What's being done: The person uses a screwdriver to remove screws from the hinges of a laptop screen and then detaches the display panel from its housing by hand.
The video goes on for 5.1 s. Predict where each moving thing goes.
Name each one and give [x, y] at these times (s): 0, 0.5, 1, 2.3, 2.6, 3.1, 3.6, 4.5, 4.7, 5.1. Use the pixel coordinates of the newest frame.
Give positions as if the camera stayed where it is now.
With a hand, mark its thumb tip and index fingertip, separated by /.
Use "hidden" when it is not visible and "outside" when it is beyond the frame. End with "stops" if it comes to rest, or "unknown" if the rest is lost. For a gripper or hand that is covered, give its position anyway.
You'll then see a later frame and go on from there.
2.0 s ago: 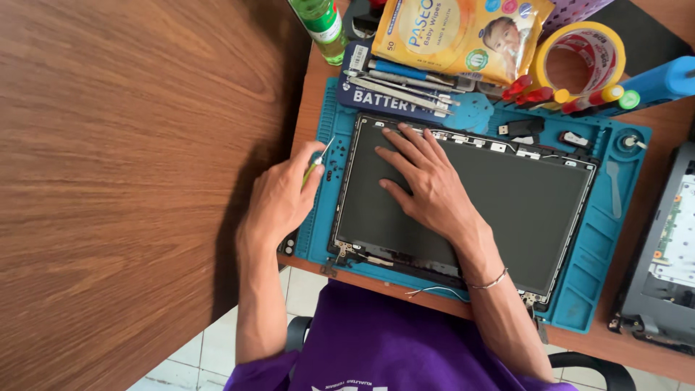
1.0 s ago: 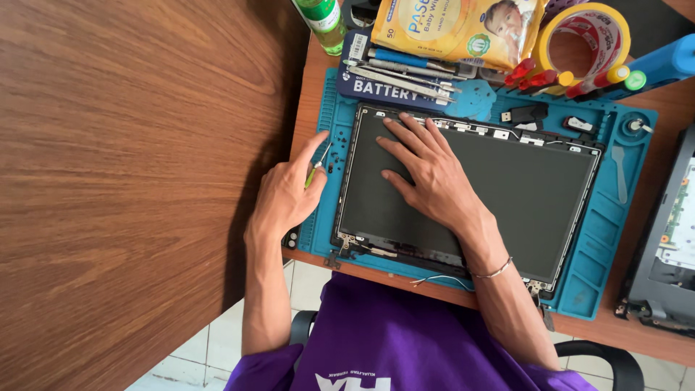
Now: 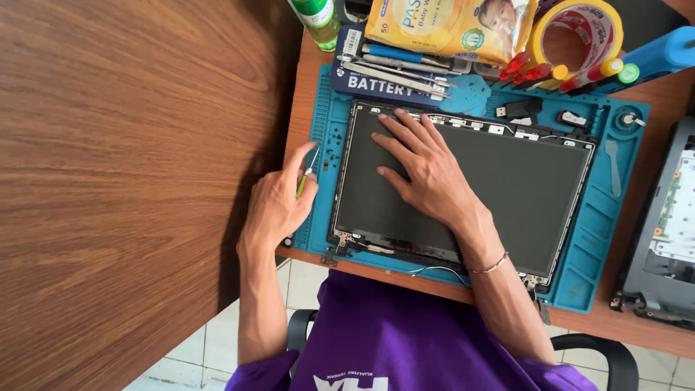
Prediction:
green-handled screwdriver: [307, 174] [319, 232] [323, 244] [319, 244] [310, 233] [335, 204] [445, 201] [652, 239] [666, 247] [651, 239]
metal hinge with long thin bracket: [341, 188] [341, 188] [341, 188] [362, 181] [376, 173] [439, 183] [546, 206] outside outside [687, 248]
left hand: [310, 175]/[310, 144] [343, 252]/[321, 226] [342, 262]/[327, 241] [336, 256]/[330, 241] [325, 239]/[323, 227] [354, 210]/[352, 204] [466, 207]/[462, 200] [668, 254]/[664, 241] [682, 262]/[680, 244] [674, 255]/[662, 234]
right hand: [380, 172]/[374, 135] [378, 182]/[374, 139] [376, 187]/[373, 143] [391, 147]/[403, 95] [429, 132]/[427, 101] [556, 183]/[552, 164] outside outside outside outside

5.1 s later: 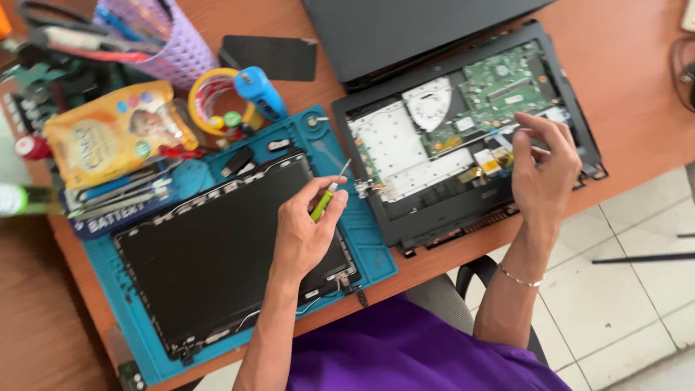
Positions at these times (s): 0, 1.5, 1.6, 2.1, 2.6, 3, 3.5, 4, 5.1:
green-handled screwdriver: [330, 191] [140, 314] [140, 315] [150, 359] [190, 364] [190, 378] [181, 374] [192, 357] [178, 347]
metal hinge with long thin bracket: [434, 155] [420, 147] stops
left hand: [345, 192]/[342, 180] [146, 308]/[150, 299] [146, 308]/[149, 298] [169, 347]/[160, 338] [203, 353]/[193, 351] [200, 361]/[192, 357] [195, 360]/[184, 355] [202, 348]/[192, 345] [185, 338]/[181, 339]
right hand: [521, 130]/[517, 115] [314, 207]/[313, 176] [313, 206]/[312, 177] [286, 239]/[276, 206] [213, 341]/[192, 326] [208, 362]/[199, 348] [212, 350]/[208, 344] [200, 331]/[187, 332] [255, 308]/[250, 305]

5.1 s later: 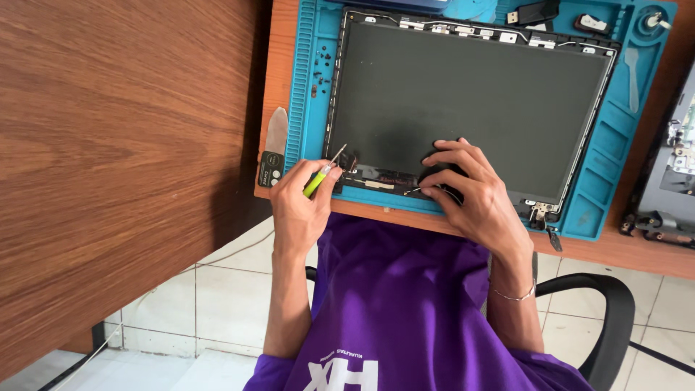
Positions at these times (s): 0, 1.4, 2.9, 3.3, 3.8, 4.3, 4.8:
green-handled screwdriver: [324, 172] [326, 177] [347, 174] [354, 172] [347, 175] [310, 170] [303, 183]
left hand: [338, 168]/[329, 166] [335, 181]/[327, 171] [350, 176]/[344, 172] [349, 173]/[342, 166] [348, 177]/[342, 168] [312, 170]/[314, 162] [310, 180]/[309, 169]
right hand: [426, 191]/[426, 185] [381, 190]/[383, 180] [393, 174]/[384, 169] [398, 172]/[387, 168] [397, 173]/[386, 169] [364, 189]/[362, 166] [341, 181]/[341, 170]

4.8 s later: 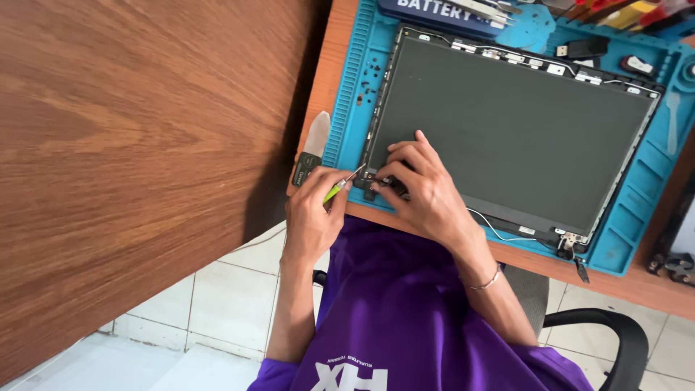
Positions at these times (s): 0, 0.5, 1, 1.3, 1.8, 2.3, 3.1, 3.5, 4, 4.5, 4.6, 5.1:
green-handled screwdriver: [341, 185] [338, 186] [337, 188] [338, 187] [339, 187] [347, 179] [359, 138] [363, 128] [360, 126] [368, 98] [370, 95] [371, 73]
long gray antenna wire: [387, 85] [388, 82] [387, 82] [388, 82] [387, 81] [385, 83] [381, 100] [384, 95] [386, 90] [385, 86] [387, 83] [386, 73]
left hand: [348, 183]/[349, 172] [350, 181]/[350, 172] [350, 182]/[351, 172] [351, 181]/[352, 172] [353, 181]/[353, 172] [362, 180]/[356, 170] [376, 140]/[372, 138] [378, 126]/[373, 127] [374, 123]/[372, 120] [380, 96]/[382, 87] [382, 93]/[383, 85] [386, 78]/[384, 74]
right hand: [377, 187]/[380, 177] [376, 184]/[380, 173] [372, 182]/[378, 175] [372, 180]/[379, 174] [377, 180]/[383, 171] [383, 182]/[389, 176] [378, 202]/[381, 187] [379, 199]/[380, 186] [388, 193]/[395, 165] [398, 174]/[404, 148] [404, 165]/[409, 140] [427, 124]/[433, 98]

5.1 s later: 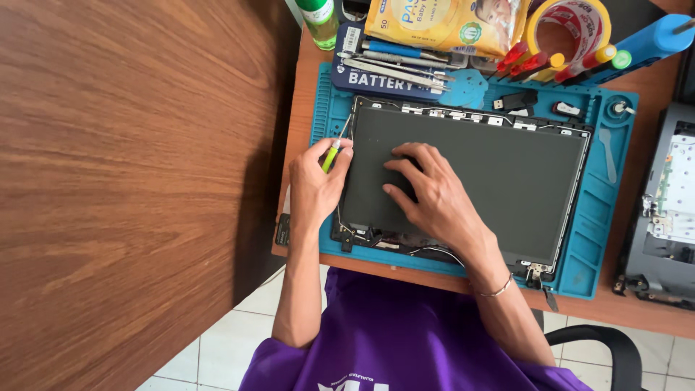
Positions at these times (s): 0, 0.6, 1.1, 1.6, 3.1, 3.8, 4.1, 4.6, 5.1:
green-handled screwdriver: [336, 146] [334, 140] [352, 123] [344, 111] [360, 104] [362, 129] [369, 107] [404, 99] [400, 105]
long gray antenna wire: [351, 139] [351, 132] [361, 116] [363, 104] [379, 101] [381, 130] [382, 104] [409, 106] [406, 108]
left hand: [349, 150]/[348, 144] [351, 144]/[347, 137] [361, 121]/[359, 120] [356, 109]/[359, 104] [374, 104]/[378, 103] [375, 131]/[375, 132] [387, 114]/[380, 110] [411, 110]/[403, 101] [410, 110]/[399, 108]
right hand: [388, 189]/[390, 167] [396, 178]/[397, 156] [398, 180]/[399, 156] [403, 177]/[404, 153] [407, 173]/[409, 149] [419, 164]/[426, 138] [442, 169]/[454, 135] [444, 167]/[455, 132] [446, 164]/[455, 131]

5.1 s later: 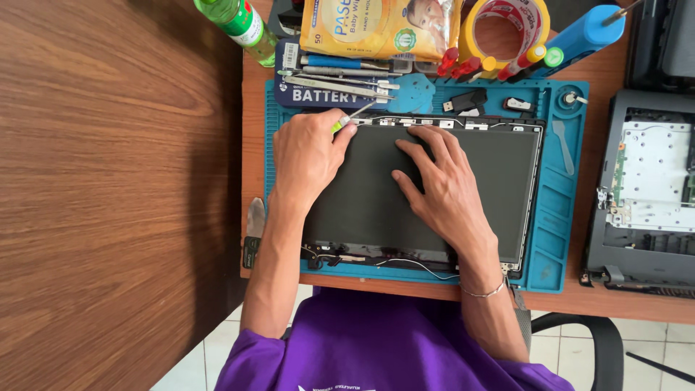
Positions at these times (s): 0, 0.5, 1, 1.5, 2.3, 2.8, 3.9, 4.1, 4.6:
green-handled screwdriver: [345, 121] [354, 119] [351, 129] [346, 127] [356, 107] [348, 131] [286, 114] [277, 125] [261, 170]
long gray antenna wire: [352, 123] [360, 123] [357, 125] [366, 124] [376, 105] [372, 125] [303, 128] [289, 139] [285, 158]
left hand: [356, 125]/[345, 124] [363, 126]/[356, 125] [352, 131]/[349, 130] [364, 126]/[362, 126] [379, 104]/[374, 108] [371, 130]/[369, 130] [316, 123]/[292, 132] [306, 135]/[278, 146] [279, 169]/[272, 175]
right hand: [397, 175]/[401, 142] [392, 173]/[396, 135] [390, 170]/[396, 133] [390, 170]/[396, 129] [393, 168]/[398, 130] [394, 168]/[398, 129] [396, 169]/[387, 140] [395, 168]/[386, 141] [399, 192]/[393, 158]

